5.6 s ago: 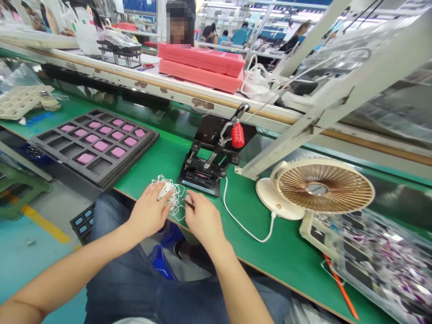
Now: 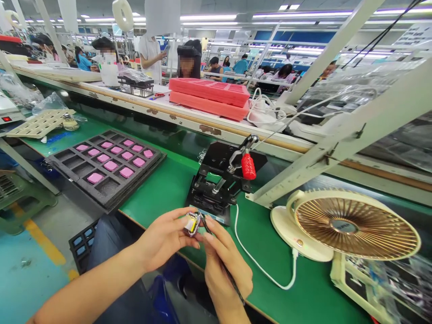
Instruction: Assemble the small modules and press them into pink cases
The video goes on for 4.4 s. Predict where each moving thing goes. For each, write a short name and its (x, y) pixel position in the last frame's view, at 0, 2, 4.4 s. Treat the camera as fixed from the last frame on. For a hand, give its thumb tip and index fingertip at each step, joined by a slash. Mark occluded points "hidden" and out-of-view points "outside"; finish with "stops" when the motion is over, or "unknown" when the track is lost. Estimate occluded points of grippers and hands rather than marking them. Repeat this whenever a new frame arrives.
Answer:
black tweezers: (223, 261) outside hidden
small module with yellow-edged battery: (192, 223) (198, 227) outside
left hand: (193, 219)/(198, 211) (192, 221)/(195, 216) outside/(245, 299)
right hand: (206, 242)/(203, 237) (278, 276)/(272, 273) unknown

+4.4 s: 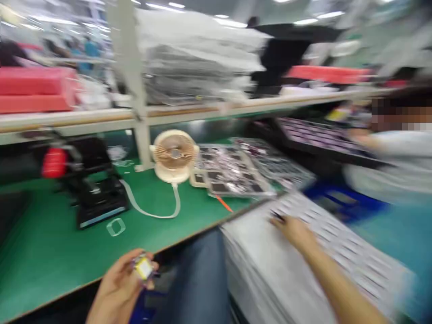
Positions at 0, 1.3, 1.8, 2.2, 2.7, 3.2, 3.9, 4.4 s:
red-handled press lever: (54, 163) (54, 163) (54, 163) (54, 163) (54, 163) (54, 163) (54, 163) (73, 160)
black tweezers: hidden hidden (120, 294) (118, 298) (111, 300) (103, 295) (114, 275) hidden
small module with yellow-edged battery: (143, 267) (91, 296) (80, 283) (82, 281) (89, 270) (88, 275) (92, 276) (98, 224)
pink case cover: hidden hidden (89, 277) (89, 276) (93, 267) (89, 272) (92, 273) (99, 223)
left hand: (138, 272)/(140, 252) (80, 311)/(100, 269) (84, 300)/(85, 262) (87, 299)/(85, 262) (91, 282)/(90, 251) (82, 272)/(85, 261) (84, 280)/(91, 262) (104, 221)/(105, 219)

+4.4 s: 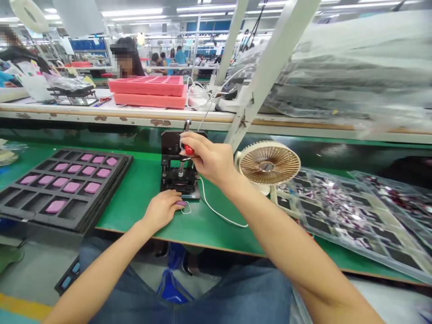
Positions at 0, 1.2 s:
red-handled press lever: (189, 148) (188, 101)
left hand: (185, 203)/(186, 202) (178, 187)/(189, 181)
right hand: (189, 143)/(182, 132) (211, 226)/(206, 213)

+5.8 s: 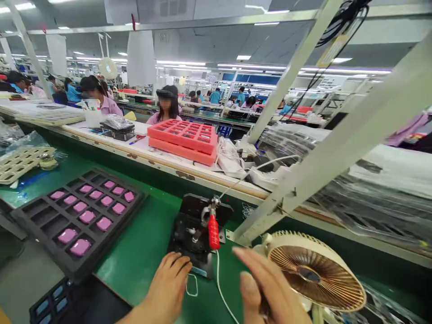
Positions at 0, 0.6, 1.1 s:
left hand: (183, 279)/(196, 267) (192, 274)/(194, 263) (186, 269)/(193, 261)
right hand: (234, 265)/(224, 243) (211, 240)/(204, 223) (210, 242)/(205, 228)

